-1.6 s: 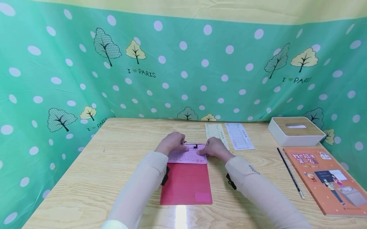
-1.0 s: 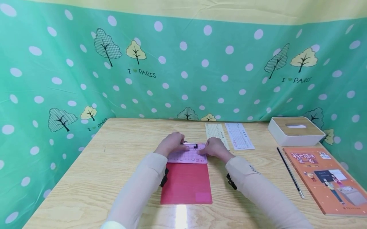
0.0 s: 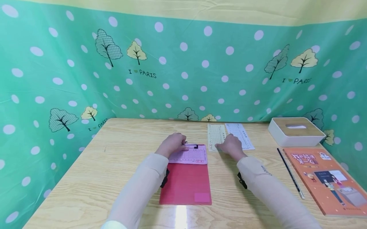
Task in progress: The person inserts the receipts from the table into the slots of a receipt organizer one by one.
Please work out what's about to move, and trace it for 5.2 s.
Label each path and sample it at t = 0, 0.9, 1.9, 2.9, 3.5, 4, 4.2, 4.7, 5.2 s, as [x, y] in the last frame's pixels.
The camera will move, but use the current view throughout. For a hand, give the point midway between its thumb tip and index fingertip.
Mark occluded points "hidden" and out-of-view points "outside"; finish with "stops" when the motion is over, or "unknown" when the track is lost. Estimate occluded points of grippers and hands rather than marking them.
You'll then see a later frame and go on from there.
yellow receipt: [217, 137] [215, 137] [213, 133] [194, 164] [187, 160] stops
right hand: [221, 145] [223, 145] [226, 136] [204, 160] [195, 158] [198, 153] [198, 153] [200, 155] [199, 157]

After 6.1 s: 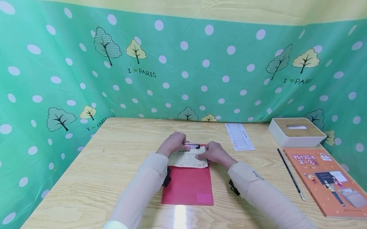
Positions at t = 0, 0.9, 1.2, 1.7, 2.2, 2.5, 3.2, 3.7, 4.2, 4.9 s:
right hand: [200, 157] [200, 156] [200, 155] [200, 155] [200, 155] [200, 155] [200, 155] [203, 157] [220, 148] [249, 145]

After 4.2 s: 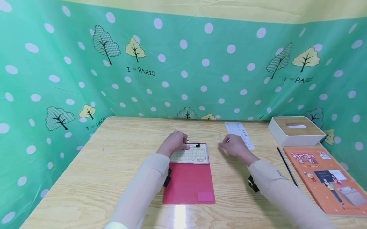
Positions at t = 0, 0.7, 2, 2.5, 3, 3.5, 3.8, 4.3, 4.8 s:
white receipt: [240, 133] [238, 136] [238, 136] [237, 135] [239, 136] [241, 139] [243, 139] [244, 133] [227, 145]
right hand: [220, 147] [248, 144] [245, 146] [246, 145] [247, 147] [250, 149] [254, 147] [254, 135] [237, 139]

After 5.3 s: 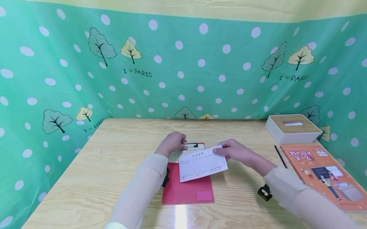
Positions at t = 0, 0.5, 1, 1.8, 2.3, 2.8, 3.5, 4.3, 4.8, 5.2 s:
red clipboard: [188, 183] [188, 180] [188, 175] stops
white receipt: [202, 163] [189, 162] [188, 159] [187, 156] stops
right hand: [211, 153] [199, 154] [195, 156] [198, 154] [196, 154] [197, 154] [196, 154] [196, 154] [201, 155] [198, 149]

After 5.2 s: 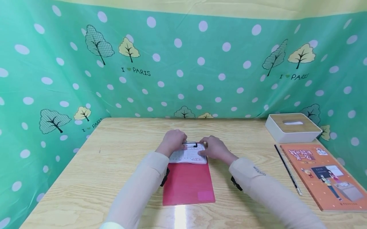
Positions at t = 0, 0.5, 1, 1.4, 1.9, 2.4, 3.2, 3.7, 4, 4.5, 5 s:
right hand: [197, 149] [196, 149] [187, 163] [189, 163] [191, 160] [197, 149] [193, 158] stops

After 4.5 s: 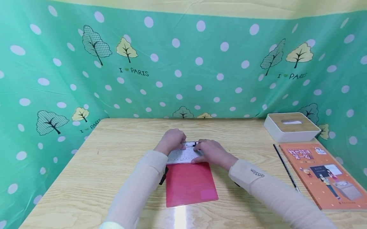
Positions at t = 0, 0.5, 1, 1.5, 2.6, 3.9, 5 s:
red clipboard: [189, 172] [189, 172] [190, 173] [193, 175] [198, 168] [199, 164] [200, 161]
white receipt: [186, 154] [186, 154] [186, 154] [188, 155] [196, 151] [197, 147] [199, 144]
left hand: [181, 148] [181, 150] [175, 153] [174, 157] [182, 151] [183, 148] [185, 146]
right hand: [191, 159] [191, 158] [192, 159] [198, 163] [206, 155] [205, 153] [206, 150]

